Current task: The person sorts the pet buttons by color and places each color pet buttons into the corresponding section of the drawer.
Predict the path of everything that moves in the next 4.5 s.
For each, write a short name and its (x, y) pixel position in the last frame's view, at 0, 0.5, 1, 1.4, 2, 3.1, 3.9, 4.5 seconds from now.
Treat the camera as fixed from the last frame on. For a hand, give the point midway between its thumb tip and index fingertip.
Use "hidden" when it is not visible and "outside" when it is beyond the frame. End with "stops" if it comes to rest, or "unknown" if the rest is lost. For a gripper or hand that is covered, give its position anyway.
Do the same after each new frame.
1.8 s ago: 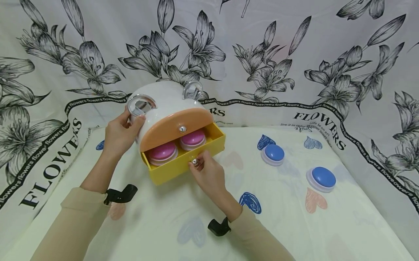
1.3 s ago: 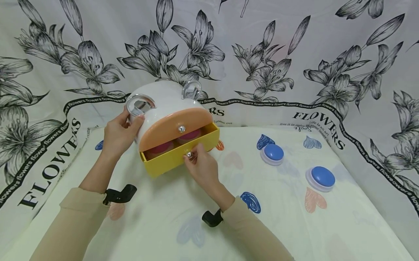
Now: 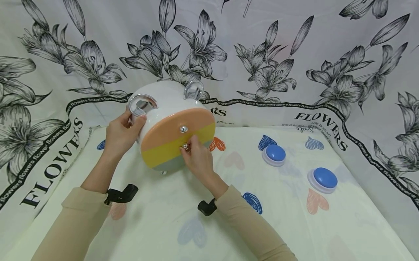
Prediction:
gray-green drawer: (178, 163) (178, 163) (182, 160) (182, 160) (182, 160) (186, 161) (189, 165) (190, 168)
right hand: (179, 148) (180, 148) (182, 162) (182, 161) (182, 162) (188, 171) (194, 180) (197, 186)

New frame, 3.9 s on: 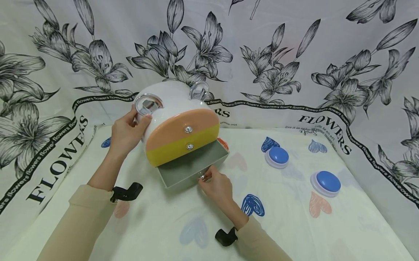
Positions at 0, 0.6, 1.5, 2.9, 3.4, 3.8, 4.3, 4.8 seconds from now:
gray-green drawer: (192, 165) (194, 168) (196, 172) (197, 175) stops
right hand: (198, 180) (200, 186) (206, 193) (208, 199) (216, 194) (236, 182) (266, 161) (280, 154)

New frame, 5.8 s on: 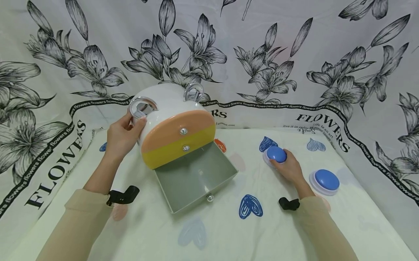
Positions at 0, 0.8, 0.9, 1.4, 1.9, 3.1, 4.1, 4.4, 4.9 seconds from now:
blue pet button: (275, 156) (267, 150) (265, 148) (248, 149) (228, 157) (196, 167) (189, 166) stops
right hand: (275, 155) (266, 149) (264, 148) (246, 148) (226, 156) (194, 166) (186, 165) stops

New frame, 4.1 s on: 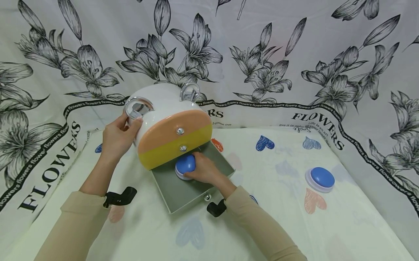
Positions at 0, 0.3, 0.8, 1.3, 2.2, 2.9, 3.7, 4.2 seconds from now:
right hand: (183, 165) (183, 165) (182, 164) (186, 163) (231, 158) (284, 152) (318, 167) (322, 176)

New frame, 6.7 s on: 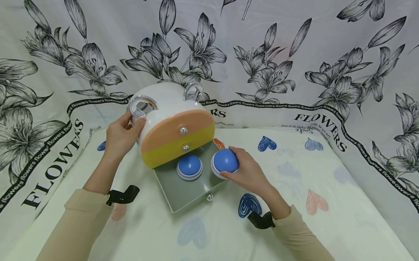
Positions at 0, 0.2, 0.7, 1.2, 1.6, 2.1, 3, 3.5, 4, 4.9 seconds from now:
blue pet button: (225, 163) (217, 165) (211, 169) (210, 172) (208, 174) (205, 177) stops
right hand: (220, 161) (213, 163) (205, 167) (205, 170) (203, 173) (200, 176) (201, 170) (212, 176) (218, 189) (205, 200)

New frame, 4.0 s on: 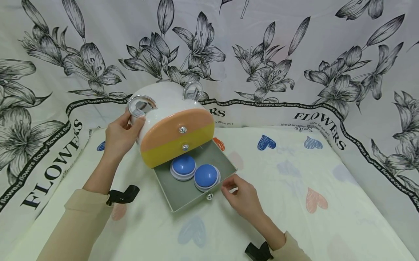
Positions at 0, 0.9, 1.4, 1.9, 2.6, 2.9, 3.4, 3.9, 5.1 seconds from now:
gray-green drawer: (194, 175) (193, 176) (193, 175) (192, 172) (189, 168) (187, 166) (186, 163) (183, 161) hidden
right hand: (218, 188) (205, 199) (204, 198) (202, 193) (194, 180) (191, 176) (186, 169) (183, 164) unknown

